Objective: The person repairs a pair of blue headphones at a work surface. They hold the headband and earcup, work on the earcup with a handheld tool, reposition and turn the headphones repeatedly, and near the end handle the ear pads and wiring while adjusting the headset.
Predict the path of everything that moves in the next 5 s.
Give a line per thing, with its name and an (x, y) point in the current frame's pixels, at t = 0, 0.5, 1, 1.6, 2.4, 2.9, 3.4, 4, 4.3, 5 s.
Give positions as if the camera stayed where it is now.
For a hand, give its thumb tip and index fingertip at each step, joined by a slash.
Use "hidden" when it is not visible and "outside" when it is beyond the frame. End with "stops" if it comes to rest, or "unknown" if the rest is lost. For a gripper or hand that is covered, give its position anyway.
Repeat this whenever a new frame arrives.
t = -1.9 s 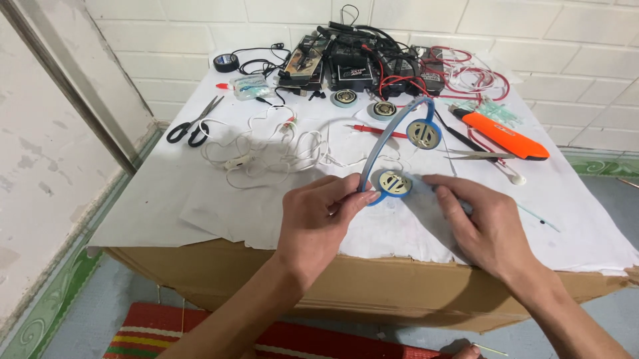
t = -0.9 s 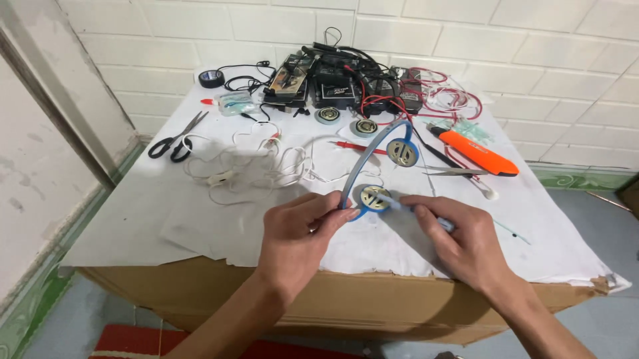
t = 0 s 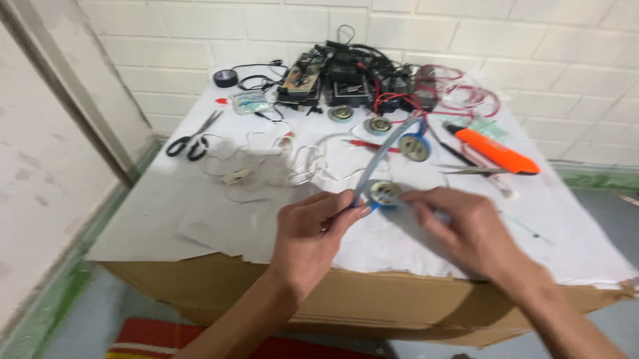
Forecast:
light blue pen-shaped tool: (417, 205) (422, 207) (425, 199) (420, 204) (419, 205) (438, 196) (426, 218) (418, 201) (437, 185) (436, 191)
right hand: (412, 209)/(402, 202) (425, 213)/(412, 201) (419, 198)/(409, 196) (413, 203)/(403, 200) (417, 208)/(408, 194) (437, 205)/(426, 193) (424, 224)/(408, 211) (420, 200)/(408, 194) (440, 185)/(427, 182) (436, 190)/(424, 187)

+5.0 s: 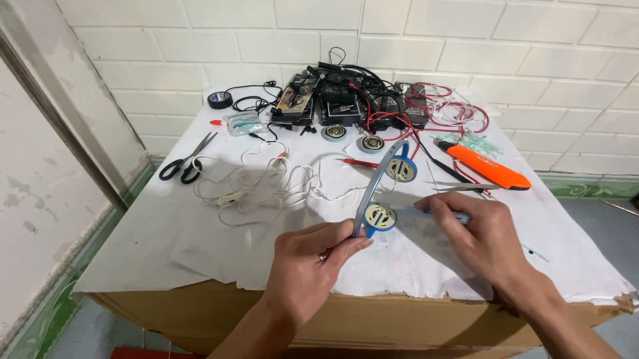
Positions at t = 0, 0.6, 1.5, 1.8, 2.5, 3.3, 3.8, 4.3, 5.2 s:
light blue pen-shaped tool: (431, 213) (434, 214) (419, 219) (414, 225) (417, 230) (423, 230) (438, 231) (427, 225) (429, 227)
right hand: (431, 212)/(419, 209) (436, 216)/(422, 211) (423, 218)/(410, 212) (418, 224)/(403, 218) (416, 237)/(402, 219) (426, 236)/(410, 229) (430, 235)/(419, 222) (429, 230)/(420, 218) (427, 227)/(419, 223)

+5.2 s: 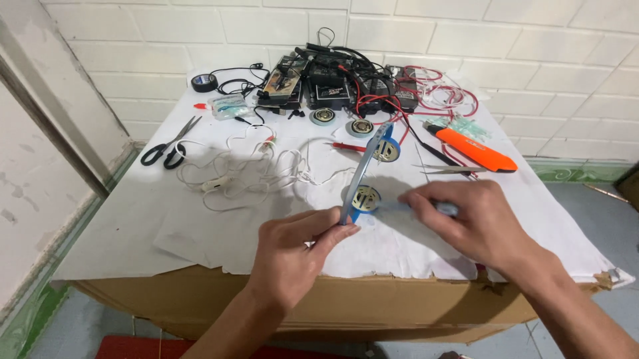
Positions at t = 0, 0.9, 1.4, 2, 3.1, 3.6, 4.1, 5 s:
blue headphones: (360, 171) (359, 167) (358, 169) (357, 166) (358, 169) (365, 171) (363, 170) (349, 164)
light blue pen-shaped tool: (415, 206) (386, 166) (378, 171) (373, 164) (383, 159) (384, 157) (394, 171) (386, 163)
right hand: (414, 206)/(405, 202) (375, 172)/(391, 179) (369, 176)/(378, 179) (366, 173)/(376, 173) (375, 161)/(385, 167) (378, 162)/(386, 166) (381, 172)/(392, 184) (374, 166)/(385, 175)

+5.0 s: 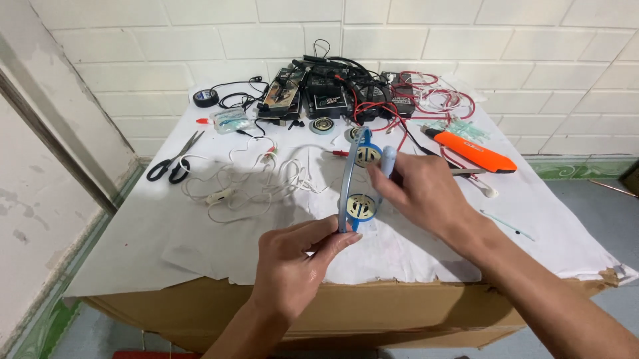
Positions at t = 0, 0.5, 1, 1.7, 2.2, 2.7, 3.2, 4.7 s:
blue headphones: (348, 175) (348, 173) (354, 176) (345, 176) (349, 176) (349, 179) (338, 180) (332, 175)
light blue pen-shaped tool: (385, 172) (382, 174) (379, 172) (391, 185) (401, 186) (400, 186) (404, 220) (400, 229)
left hand: (353, 237)/(348, 225) (355, 238)/(351, 225) (358, 242)/(351, 235) (355, 240)/(349, 233) (354, 240)/(346, 233) (353, 241)/(344, 236) (344, 241)/(343, 221) (339, 234)/(340, 217)
right hand: (374, 175)/(384, 183) (369, 176)/(380, 180) (367, 176)/(381, 191) (381, 183)/(377, 191) (391, 183)/(390, 190) (388, 185)/(395, 194) (390, 220)/(388, 218) (391, 236)/(382, 233)

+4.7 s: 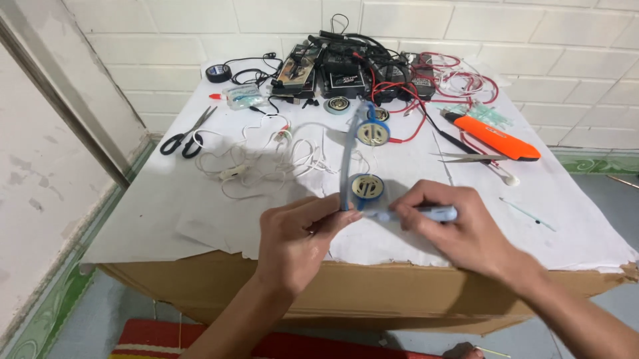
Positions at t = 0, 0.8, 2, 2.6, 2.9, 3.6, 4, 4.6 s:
blue headphones: (347, 155) (357, 154) (351, 149) (353, 153) (358, 156) (356, 156) (363, 156) (366, 160)
light blue pen-shaped tool: (412, 213) (425, 177) (411, 135) (410, 195) (399, 163) (387, 178) (405, 154) (380, 169)
left hand: (351, 215)/(353, 198) (348, 212)/(347, 203) (356, 214)/(347, 205) (353, 216)/(348, 204) (358, 221)/(353, 214) (358, 216)/(359, 204) (359, 217)/(360, 204) (367, 223)/(363, 214)
right hand: (403, 220)/(393, 217) (437, 160)/(429, 188) (404, 143)/(395, 124) (402, 199)/(394, 193) (391, 176)/(390, 171) (383, 184)/(382, 172) (389, 154)/(408, 166) (379, 174)/(382, 170)

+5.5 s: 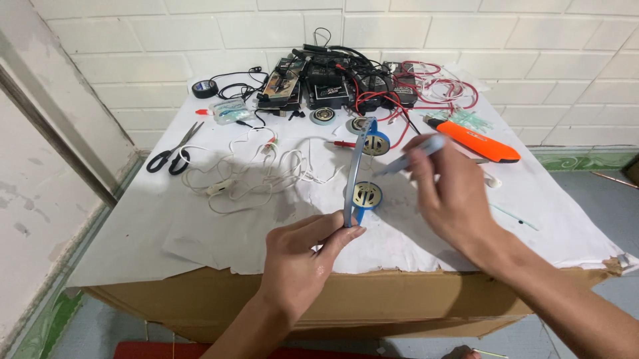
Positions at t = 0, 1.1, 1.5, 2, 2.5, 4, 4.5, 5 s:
blue headphones: (354, 168) (355, 167) (355, 169) (340, 167) (343, 168) (319, 180) stops
light blue pen-shaped tool: (410, 158) (409, 167) (401, 172) (405, 165) (377, 176) (462, 213) stops
left hand: (355, 232)/(353, 224) (351, 228)/(350, 221) (347, 227)/(347, 217) (339, 223)/(340, 211) (342, 226)/(339, 220) (284, 267)/(269, 286) unknown
right hand: (412, 152)/(410, 152) (407, 159)/(410, 171) (399, 165)/(405, 174) (402, 159)/(408, 166) (375, 176)/(380, 177) unknown

